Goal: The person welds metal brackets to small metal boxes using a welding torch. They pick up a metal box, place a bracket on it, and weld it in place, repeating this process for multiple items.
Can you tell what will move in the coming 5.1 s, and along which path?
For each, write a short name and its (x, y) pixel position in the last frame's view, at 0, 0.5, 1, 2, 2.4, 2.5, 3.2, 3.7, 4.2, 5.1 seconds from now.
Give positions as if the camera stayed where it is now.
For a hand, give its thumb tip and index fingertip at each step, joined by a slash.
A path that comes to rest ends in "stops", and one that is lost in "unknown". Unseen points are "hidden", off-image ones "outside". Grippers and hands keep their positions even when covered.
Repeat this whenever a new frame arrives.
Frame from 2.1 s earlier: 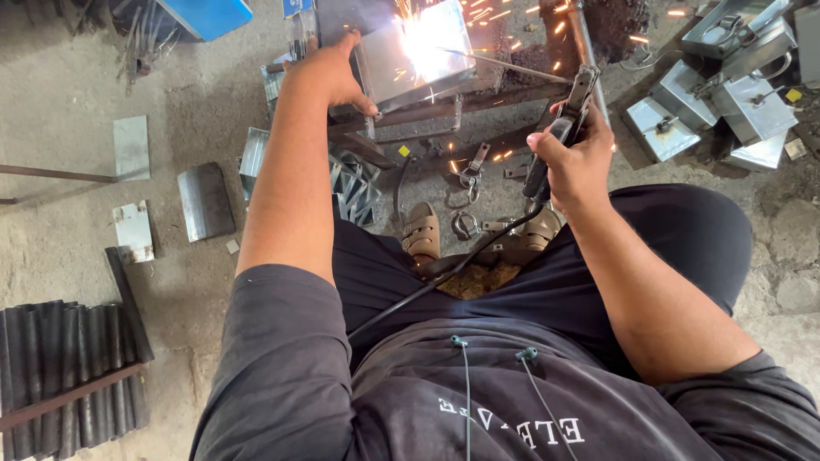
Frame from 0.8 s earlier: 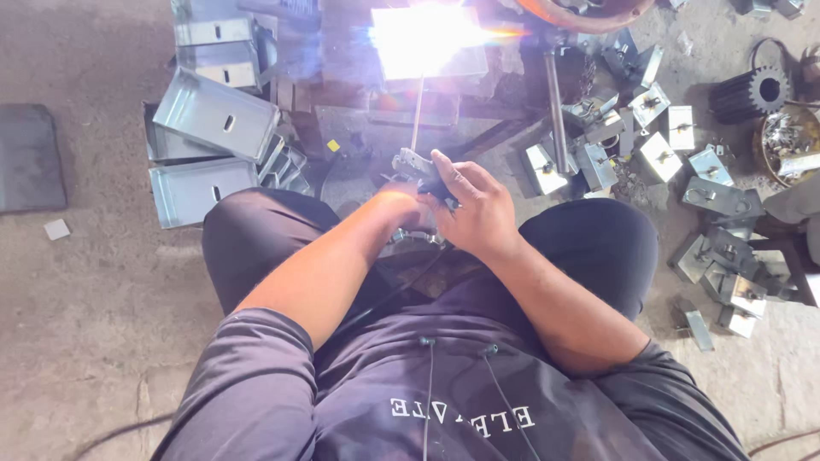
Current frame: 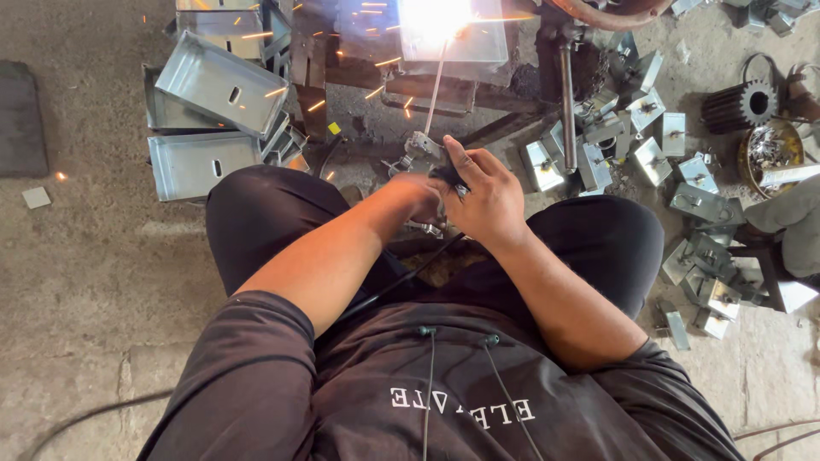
welding electrode holder with rod: (441, 164) (438, 163) (440, 162) (625, 275) (614, 296) (614, 294) (659, 270) stops
shallow galvanized metal box: (452, 31) (452, 31) (452, 31) (429, 33) (453, 43) (519, 90) (655, 250) stops
shallow galvanized metal box: (223, 86) (223, 86) (223, 86) (223, 86) (223, 86) (223, 86) (223, 86) (223, 86) (212, 82) (456, 78)
left hand: (437, 226)/(445, 204) (429, 218)/(440, 210) (438, 224)/(449, 207) (379, 87)/outside (431, 91)/(463, 55) (498, 122)/(546, 88) (426, 177)/(437, 135) (212, 168)/(164, 123) (208, 101)/(211, 99) (424, 71)/(426, 61)
right hand: (433, 185)/(446, 137) (430, 186)/(442, 138) (433, 184)/(443, 135) (628, 274)/(606, 271) (618, 290)/(604, 306) (616, 294)/(605, 309) (693, 306)/(684, 312) (643, 182)/(641, 191) (597, 154)/(596, 161) (493, 149)/(495, 142)

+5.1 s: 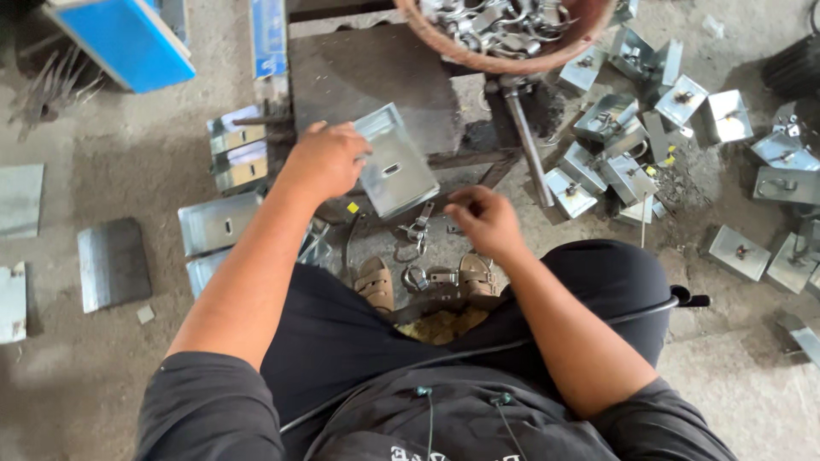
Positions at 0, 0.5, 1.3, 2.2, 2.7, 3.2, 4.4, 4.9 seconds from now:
metal ring bracket: hidden hidden (516, 33) (383, 142) (385, 132) (385, 132) (378, 128) (378, 128)
metal-handled hammer: (525, 138) (525, 138) (525, 138) (525, 138) (513, 131) hidden (482, 144) (439, 178)
left hand: (368, 161)/(369, 153) (557, 42)/(533, 16) (520, 42)/(503, 42) (376, 117)/(379, 126) (379, 106)/(373, 108) (378, 106)/(372, 106) (371, 104)/(367, 97) (376, 106)/(371, 95)
right hand: (449, 208)/(453, 200) (451, 181)/(450, 181) (501, 149)/(528, 123) (494, 156)/(513, 129) (517, 179)/(529, 164) unknown

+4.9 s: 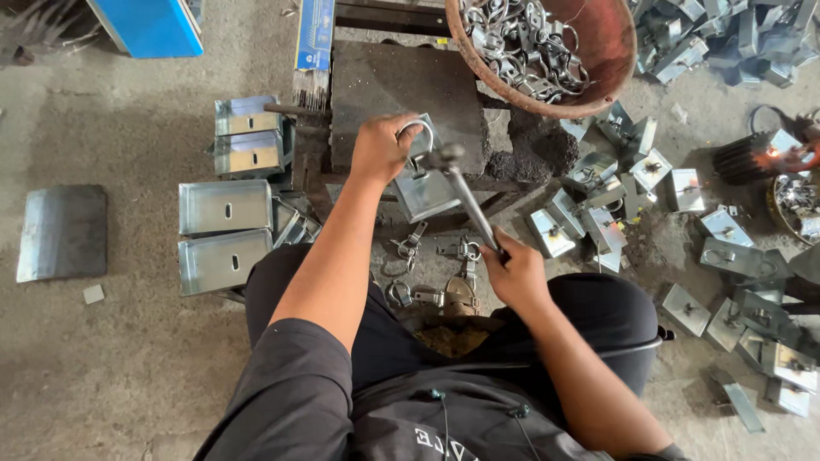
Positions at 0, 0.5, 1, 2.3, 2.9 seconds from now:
welding electrode holder with rod: (665, 334) (665, 334) (665, 334) (649, 334) (719, 230)
shallow galvanized metal box: (425, 172) (425, 172) (429, 182) (421, 130) (438, 130)
metal ring bracket: (418, 143) (417, 151) (424, 167) (413, 116) (416, 108)
metal-handled hammer: (469, 200) (557, 181) (530, 172) (552, 180) (552, 180)
left hand: (420, 123)/(418, 112) (410, 133)/(406, 116) (416, 145)/(413, 128) (412, 117)/(410, 110) (407, 103)/(408, 96)
right hand: (491, 243)/(501, 225) (525, 235)/(530, 222) (535, 221)/(551, 205) (650, 325)/(626, 327) (758, 233)/(726, 212)

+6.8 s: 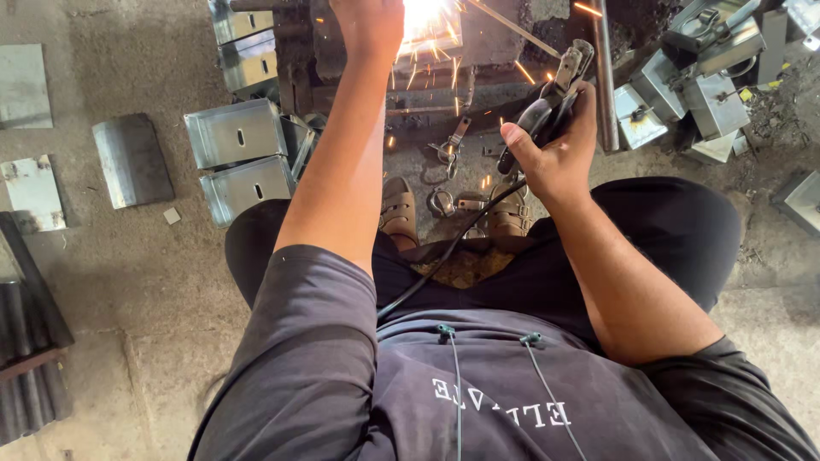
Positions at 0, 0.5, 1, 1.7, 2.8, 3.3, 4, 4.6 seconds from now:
welding electrode holder with rod: (548, 109) (583, 99) (589, 84) (776, 209) (721, 226) (817, 99) (572, 120) (559, 125)
shallow galvanized metal box: (423, 23) (423, 23) (423, 23) outside (428, 27) (435, 18) (425, 20) (420, 19)
metal ring bracket: hidden hidden outside (422, 2) (430, 39) (438, 3) (423, 15) hidden
right hand: (508, 125)/(549, 102) (542, 107)/(588, 77) (555, 88)/(597, 61) outside/(787, 188) (744, 210)/(705, 206) outside (531, 143)/(579, 90) (520, 151)/(559, 104)

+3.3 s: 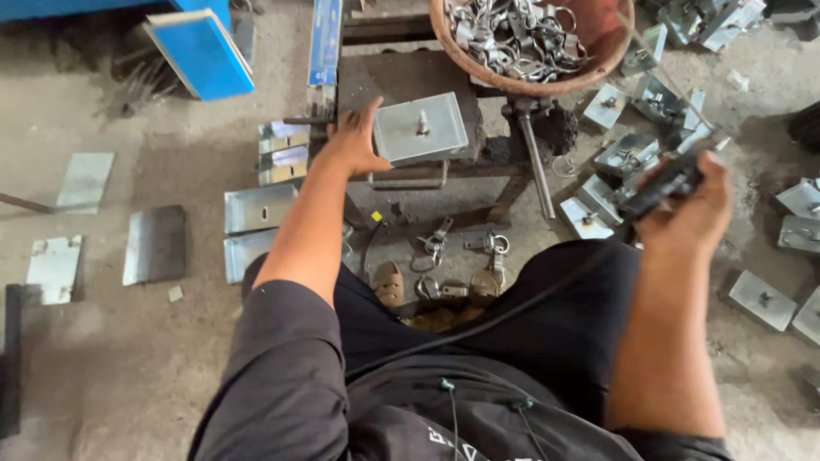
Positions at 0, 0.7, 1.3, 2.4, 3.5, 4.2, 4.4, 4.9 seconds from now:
welding electrode holder with rod: (673, 179) (515, 191) (506, 195) (505, 201) (488, 202) (447, 208) stops
metal ring bracket: (423, 124) (413, 132) hidden hidden (404, 125) hidden hidden hidden
left hand: (389, 160)/(371, 95) (369, 176)/(361, 116) (366, 176)/(359, 115) (369, 176)/(359, 115) (464, 264)/(463, 238) (514, 260)/(517, 235) (516, 257)/(519, 233) (513, 263)/(518, 238)
right hand: (703, 165)/(687, 163) (487, 205)/(518, 173) (480, 212)/(505, 182) (479, 216)/(500, 192) (470, 221)/(502, 182) (411, 227)/(413, 191) (409, 228)/(409, 193) (403, 227)/(401, 191)

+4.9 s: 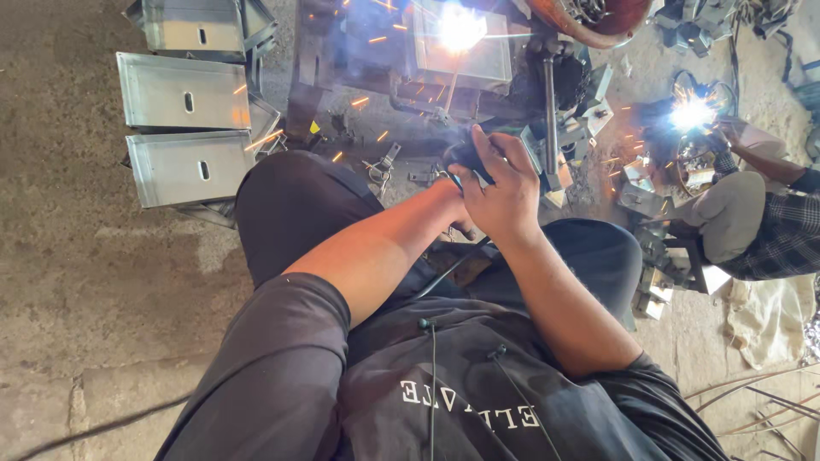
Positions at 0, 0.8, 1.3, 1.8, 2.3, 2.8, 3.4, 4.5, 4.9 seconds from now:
welding electrode holder with rod: (466, 149) (463, 146) (497, 143) (648, 229) (594, 273) (592, 287) (644, 300) (659, 281) (666, 273)
shallow galvanized metal box: (459, 44) (459, 44) (459, 44) (471, 43) (424, 26) (695, 169) hidden hidden hidden
shallow galvanized metal box: (190, 168) (190, 168) (190, 168) (190, 168) hidden hidden hidden (217, 158) (426, 66)
metal ring bracket: hidden hidden hidden (502, 39) (472, 34) (748, 205) hidden hidden hidden
left hand: (508, 214)/(508, 187) (511, 205)/(511, 178) (490, 223)/(493, 197) (449, 88)/(441, 10) (397, 70)/(390, 20) (677, 180)/(756, 132) (462, 98)/(455, 64) (195, 161)/(184, 151) (395, 92)/(391, 87)
right hand: (455, 169)/(475, 127) (452, 169)/(474, 126) (487, 150)/(515, 116) (685, 215)/(653, 210) (615, 267)/(588, 270) (610, 279)/(588, 296) (686, 280)/(663, 290) (519, 124)/(515, 135) (554, 117)/(547, 129)

